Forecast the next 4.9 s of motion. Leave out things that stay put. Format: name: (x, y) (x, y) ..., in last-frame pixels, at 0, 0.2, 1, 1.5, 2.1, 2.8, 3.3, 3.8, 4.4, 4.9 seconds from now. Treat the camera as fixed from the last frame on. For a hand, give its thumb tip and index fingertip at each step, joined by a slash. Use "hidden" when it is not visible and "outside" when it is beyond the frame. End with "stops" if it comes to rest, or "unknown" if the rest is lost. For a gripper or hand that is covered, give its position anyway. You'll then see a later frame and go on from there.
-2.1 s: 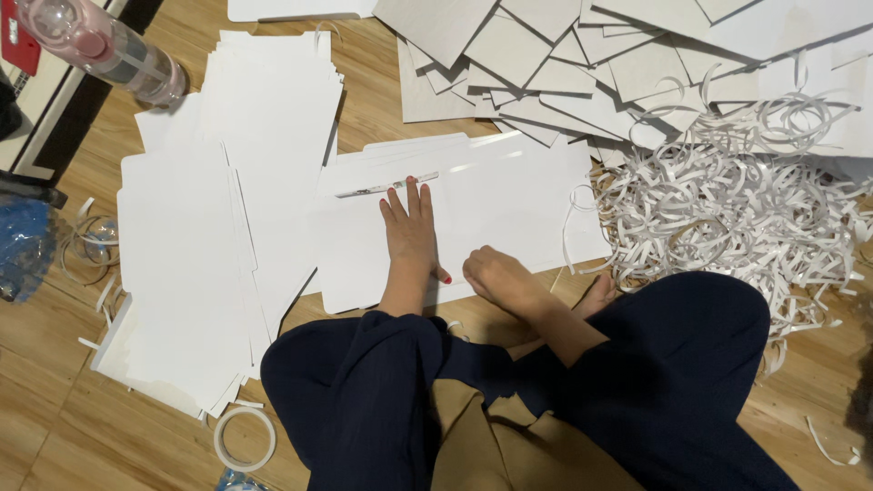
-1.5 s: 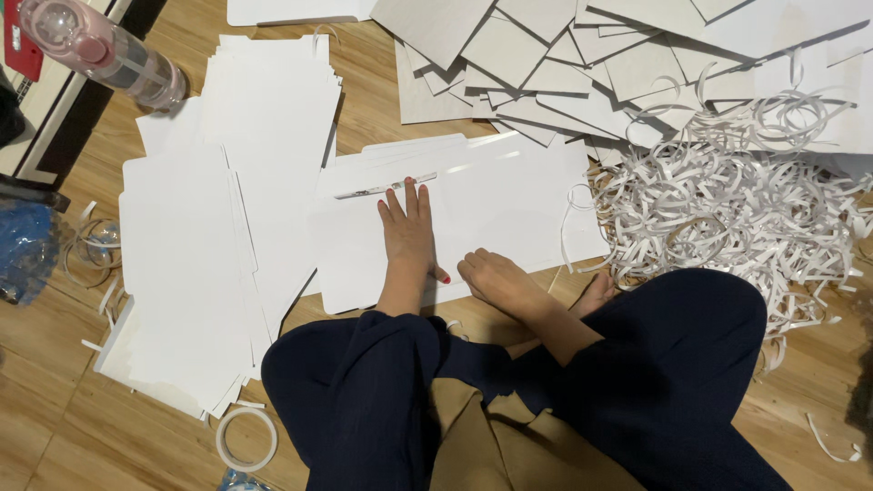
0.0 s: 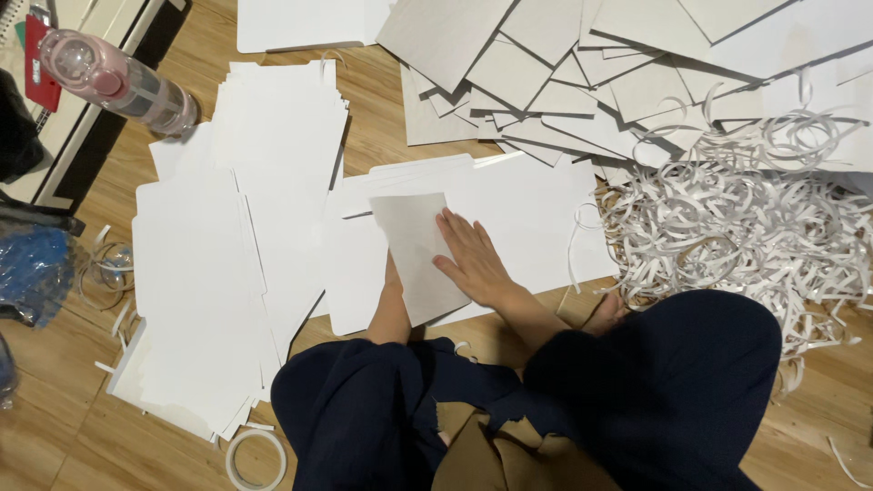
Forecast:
white die-cut cardboard sheet with grey back: (416, 259) (408, 255) (371, 258) (371, 254) (379, 273) (412, 287) (391, 292) (385, 282) (418, 285) (420, 277)
white die-cut cardboard sheet with grey back: hidden hidden hidden hidden hidden (511, 236) (487, 238) (476, 238) (492, 226) (494, 203)
left hand: (421, 293)/(419, 236) (400, 287)/(401, 239) (384, 321)/(353, 224) (376, 320)/(360, 223) (351, 292)/(358, 222) (369, 301)/(332, 293) (299, 293)/(297, 283) (315, 293)/(317, 278) (349, 310)/(336, 297) (363, 298)/(354, 296)
right hand: (434, 256)/(439, 220) (423, 248)/(437, 204) (391, 276)/(413, 220) (387, 268)/(385, 221) (396, 344)/(384, 299) (541, 241)/(587, 221) (548, 248)/(552, 244) (497, 271)/(512, 278) (545, 259)/(565, 227) (465, 271)/(502, 241)

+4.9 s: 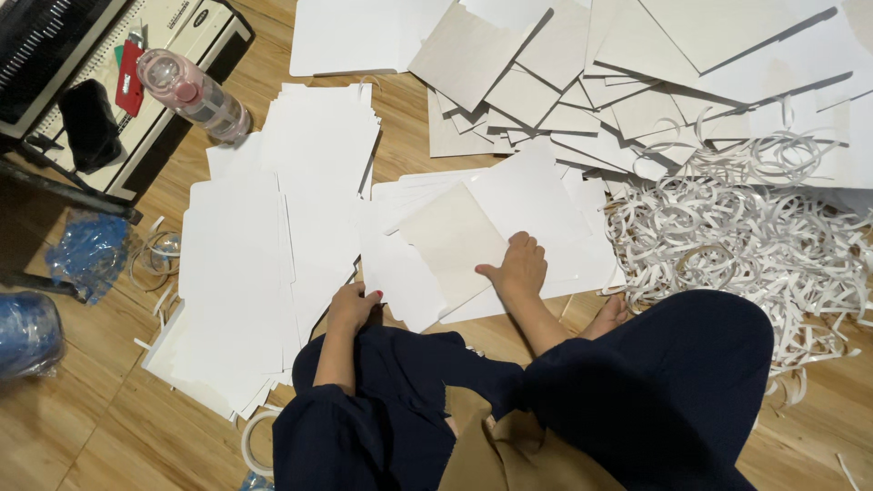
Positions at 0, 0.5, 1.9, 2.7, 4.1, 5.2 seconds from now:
white die-cut cardboard sheet with grey back: (439, 254) (610, 54) stops
white die-cut cardboard sheet with grey back: (507, 211) (464, 245) (441, 250) (438, 250) (441, 246) (448, 247)
left hand: (382, 294)/(373, 294) (370, 287)/(368, 280) (440, 241)/(426, 246) (468, 269)/(459, 220) (460, 297)/(461, 293) (476, 296)/(473, 293)
right hand: (479, 271)/(513, 245) (578, 174)/(580, 179) (449, 239)/(462, 202) (497, 279)/(509, 266) (498, 269)/(502, 266) (527, 259)/(521, 252)

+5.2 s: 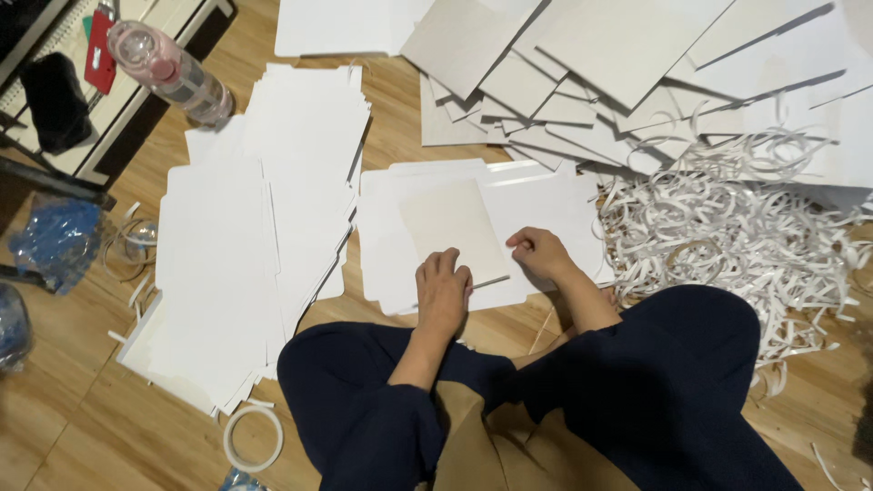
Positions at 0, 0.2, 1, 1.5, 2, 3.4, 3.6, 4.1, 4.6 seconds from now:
white die-cut cardboard sheet with grey back: (439, 239) (474, 247) (427, 241) (430, 243) (433, 239) (441, 246) (450, 243) stops
left hand: (467, 289)/(464, 286) (448, 256)/(451, 254) (447, 295)/(447, 291) (433, 295)/(423, 292) (426, 296)/(400, 285) (412, 240)/(459, 251) (488, 248)/(505, 249) (469, 292)/(460, 200) (466, 288)/(451, 200)
right hand: (518, 252)/(512, 244) (508, 228)/(524, 198) (476, 286)/(478, 289) (491, 276)/(496, 272) (519, 273)/(506, 263) (499, 224)/(496, 232) (500, 199)/(508, 224) (531, 236)/(542, 220) (482, 199)/(480, 195)

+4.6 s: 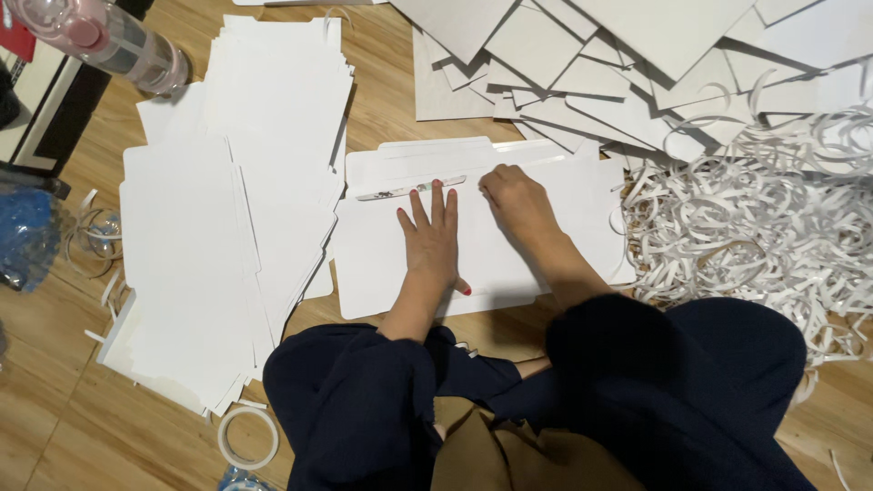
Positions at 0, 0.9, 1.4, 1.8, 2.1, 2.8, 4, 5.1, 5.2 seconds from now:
left hand: (468, 294)/(451, 193) (457, 291)/(450, 192) (452, 285)/(452, 192) (453, 288)/(452, 193) (449, 285)/(452, 193) (454, 291)/(453, 195) (459, 297)/(454, 194) (469, 298)/(454, 197) (467, 298)/(454, 196)
right hand: (487, 192)/(485, 187) (476, 180)/(478, 182) (473, 180)/(474, 182) (475, 177)/(478, 179) (469, 177)/(476, 183) (665, 201)/(680, 180) (495, 286)/(498, 287) (508, 290)/(510, 284) (623, 250)/(621, 243)

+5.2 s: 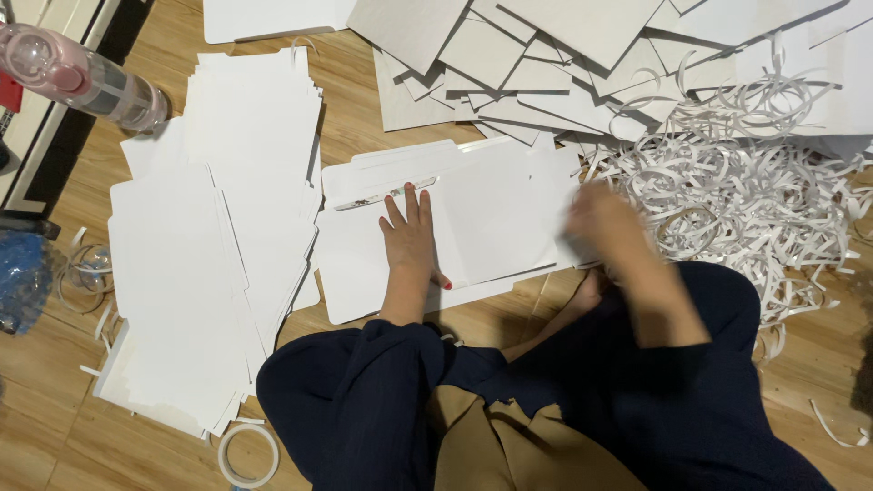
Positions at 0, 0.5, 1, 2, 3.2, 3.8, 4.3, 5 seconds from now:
white die-cut cardboard sheet with grey back: (436, 239) (435, 241) (411, 244) (386, 247) (393, 249) (399, 243) (390, 243) (401, 235)
left hand: (446, 289)/(423, 194) (456, 291)/(440, 194) (394, 193)/(400, 204) (372, 309)/(364, 208) (390, 279)/(388, 224) (404, 259)/(396, 182) (388, 285)/(338, 227) (381, 261)/(342, 246)
right hand: (584, 226)/(582, 220) (534, 210)/(535, 208) (439, 220)/(432, 203) (388, 294)/(388, 237) (441, 330)/(463, 275) (412, 220)/(433, 176) (430, 232)/(448, 204) (462, 229)/(468, 218)

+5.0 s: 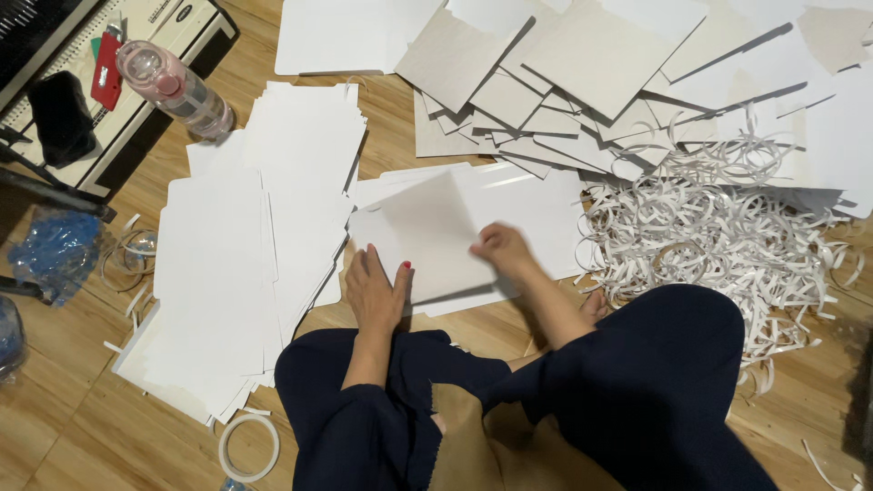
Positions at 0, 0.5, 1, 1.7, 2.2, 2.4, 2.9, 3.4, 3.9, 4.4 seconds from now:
white die-cut cardboard sheet with grey back: (423, 243) (632, 96) stops
white die-cut cardboard sheet with grey back: (511, 218) (464, 241) (434, 250) (430, 252) (433, 248) (435, 252) (441, 256) (436, 254) stops
left hand: (407, 257)/(371, 245) (462, 301)/(435, 266) (444, 245)/(427, 253) (439, 256)/(422, 260) (467, 270)/(471, 220) (467, 273)/(472, 216) (468, 275)/(470, 212) (469, 273)/(451, 220) (470, 314)/(463, 288) (458, 299)/(453, 298)
right hand: (478, 244)/(483, 236) (551, 232)/(566, 231) (455, 269)/(466, 260) (453, 246)/(466, 210) (479, 267)/(484, 232) (497, 285)/(511, 276) (478, 193)/(487, 192) (505, 280)/(513, 281) (497, 278)/(502, 272) (475, 295)/(479, 285)

